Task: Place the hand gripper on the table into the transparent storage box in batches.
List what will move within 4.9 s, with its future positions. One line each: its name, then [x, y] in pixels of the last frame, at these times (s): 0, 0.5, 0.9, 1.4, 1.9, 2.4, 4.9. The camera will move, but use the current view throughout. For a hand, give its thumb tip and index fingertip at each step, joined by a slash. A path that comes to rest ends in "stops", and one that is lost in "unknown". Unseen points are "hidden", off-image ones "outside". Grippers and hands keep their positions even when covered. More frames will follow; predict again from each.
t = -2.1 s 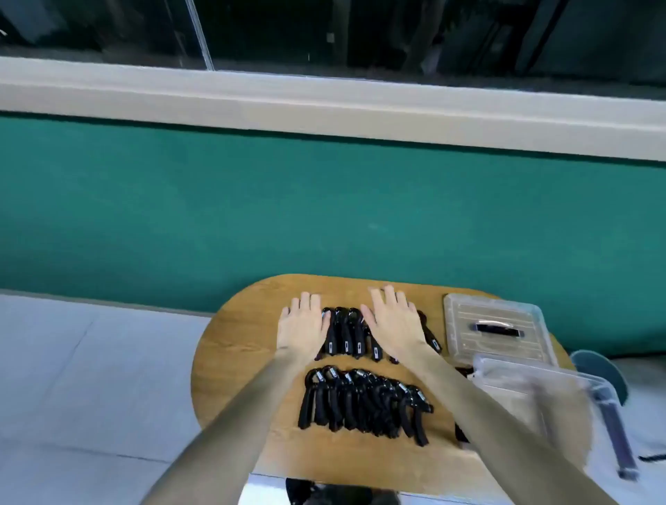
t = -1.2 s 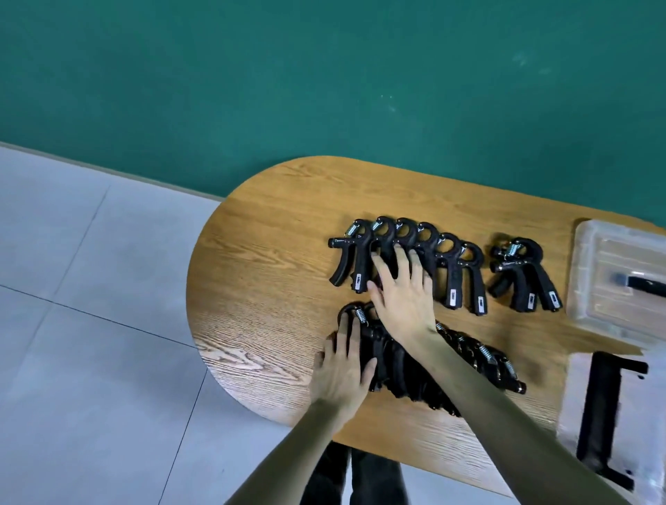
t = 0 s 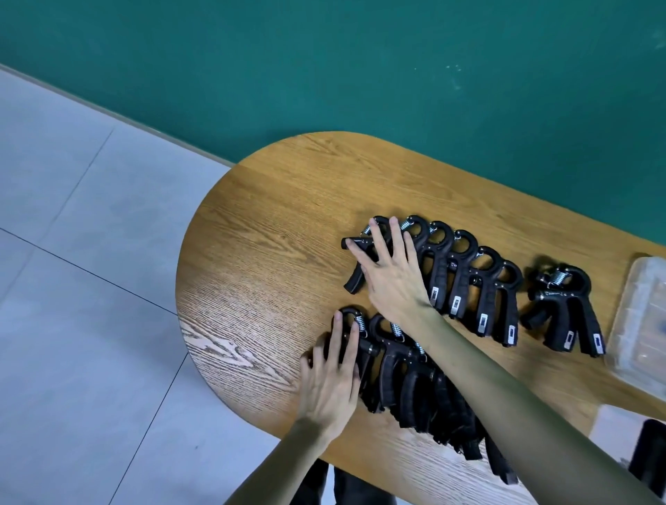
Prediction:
black hand gripper: [343, 344] [338, 341] [305, 340] [328, 308] [619, 400] outside outside
black hand gripper: [369, 250] [371, 251] [372, 260] [453, 314] outside outside outside
left hand: [356, 374]/[346, 322] [352, 370]/[348, 319] [320, 365]/[314, 316] [348, 338]/[347, 274] [632, 463]/outside outside outside
right hand: [371, 269]/[357, 234] [354, 279]/[354, 233] [375, 285]/[358, 238] [427, 358]/[439, 290] outside outside outside

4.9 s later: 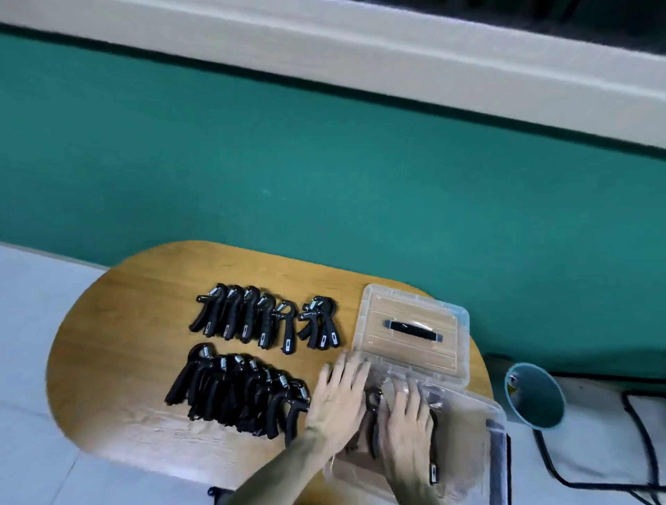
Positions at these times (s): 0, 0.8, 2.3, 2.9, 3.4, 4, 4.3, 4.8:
black hand gripper: [194, 371] [194, 371] [164, 376] [135, 372] [178, 336] [348, 372] [386, 405] [376, 411]
black hand gripper: [211, 306] [211, 306] [207, 303] [195, 322] [245, 336] [409, 402] [453, 435] [427, 432]
left hand: [360, 402]/[359, 360] [216, 361]/[216, 337] [168, 401]/[164, 355] [151, 392]/[134, 350] [194, 358]/[184, 312] [361, 389]/[363, 345] [396, 431]/[400, 384] [379, 427]/[381, 389]
right hand: [391, 393]/[401, 389] [253, 353]/[270, 344] [189, 318]/[192, 298] [196, 336]/[179, 306] [232, 356]/[231, 312] [385, 412]/[407, 367] [429, 447]/[449, 405] [415, 444]/[428, 407]

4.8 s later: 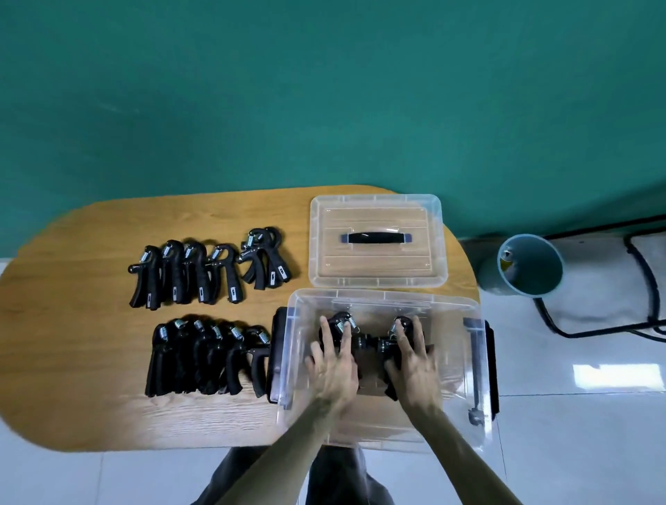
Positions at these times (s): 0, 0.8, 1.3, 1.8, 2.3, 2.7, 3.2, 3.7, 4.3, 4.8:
black hand gripper: [160, 355] [160, 355] [160, 355] [160, 355] [160, 355] [160, 355] [160, 355] [157, 347] [142, 351] [110, 358]
left hand: [347, 357]/[343, 317] [344, 358]/[352, 316] [358, 341]/[353, 319] [265, 331]/[266, 304] [143, 329]/[147, 299] [142, 350]/[141, 325] [170, 360]/[161, 327] [161, 359]/[151, 322] [150, 361]/[144, 324] [113, 370]/[104, 332]
right hand: [391, 363]/[400, 322] [400, 373]/[401, 317] [395, 342]/[401, 311] [304, 330]/[314, 297] [177, 330]/[204, 296] [161, 312]/[184, 288] [188, 304]/[202, 282] [169, 293]/[181, 270] [147, 291]/[157, 266] [128, 300]/[136, 271]

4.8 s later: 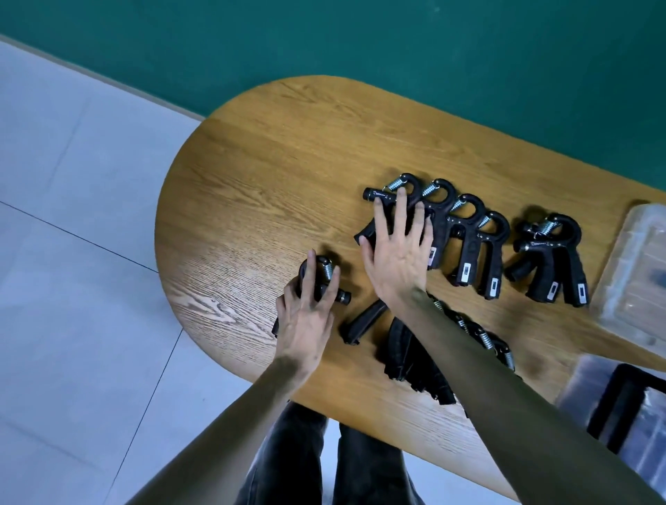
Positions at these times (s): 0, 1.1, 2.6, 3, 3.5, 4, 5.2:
black hand gripper: [313, 293] [289, 287] outside outside [645, 424] [645, 425] outside
black hand gripper: [393, 207] [389, 228] outside outside outside outside outside
left hand: [320, 312]/[331, 266] [301, 304]/[301, 255] outside outside [647, 442]/outside [638, 440]/outside [662, 392]/[655, 320]
right hand: [366, 236]/[386, 201] [375, 251]/[377, 200] outside outside outside outside outside

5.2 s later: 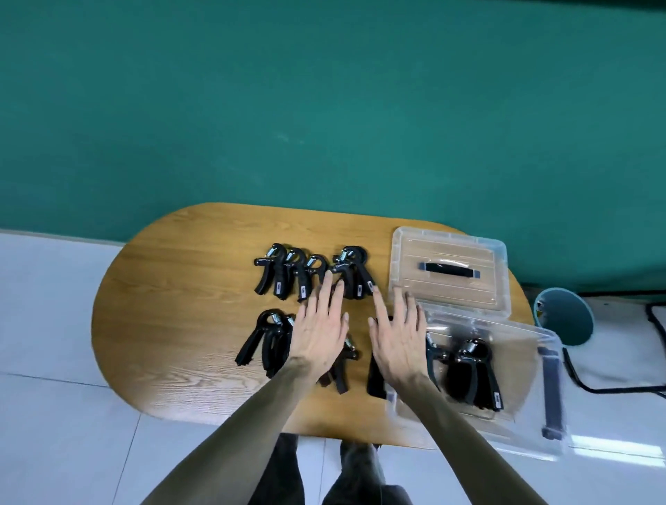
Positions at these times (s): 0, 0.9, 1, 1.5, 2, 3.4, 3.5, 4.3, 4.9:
black hand gripper: [263, 333] [263, 333] [263, 333] [251, 334] [226, 328] [201, 299] [209, 300] [393, 327] [433, 359]
black hand gripper: [273, 267] [273, 267] [273, 267] [273, 267] [273, 267] [279, 280] [288, 286] [470, 332] [498, 371]
left hand: [343, 313]/[334, 281] [277, 336]/[263, 309] [278, 338]/[265, 311] [271, 329]/[264, 306] [232, 338]/[226, 305] [216, 305]/[204, 272] [226, 308]/[214, 272] [399, 355]/[405, 302] [443, 381]/[444, 339]
right hand: [374, 318]/[382, 288] [307, 313]/[317, 293] [306, 313]/[316, 294] [301, 306]/[308, 286] [259, 278]/[269, 258] [266, 302]/[265, 262] [270, 311]/[273, 268] [445, 355]/[471, 311] [484, 397]/[500, 353]

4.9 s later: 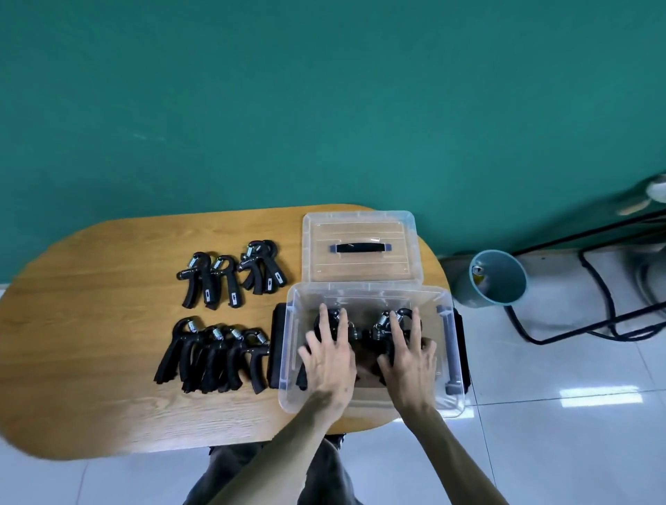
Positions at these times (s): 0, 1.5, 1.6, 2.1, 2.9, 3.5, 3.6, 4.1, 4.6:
black hand gripper: [180, 346] [180, 346] [180, 346] [180, 346] [180, 346] [180, 346] [174, 338] [154, 348] [137, 336]
left hand: [345, 358]/[341, 316] [354, 337]/[342, 306] [359, 338]/[346, 308] [302, 319]/[292, 292] [161, 340]/[159, 318] [189, 346]/[175, 320] [191, 347]/[177, 321] [153, 374]/[158, 322] [135, 360]/[138, 311]
right hand: [386, 366]/[394, 318] [377, 337]/[387, 311] [376, 334]/[385, 307] [332, 315]/[339, 289] [199, 322]/[210, 297] [191, 301]/[191, 276] [188, 296]/[187, 271] [179, 287]/[182, 265] [195, 292]/[184, 262]

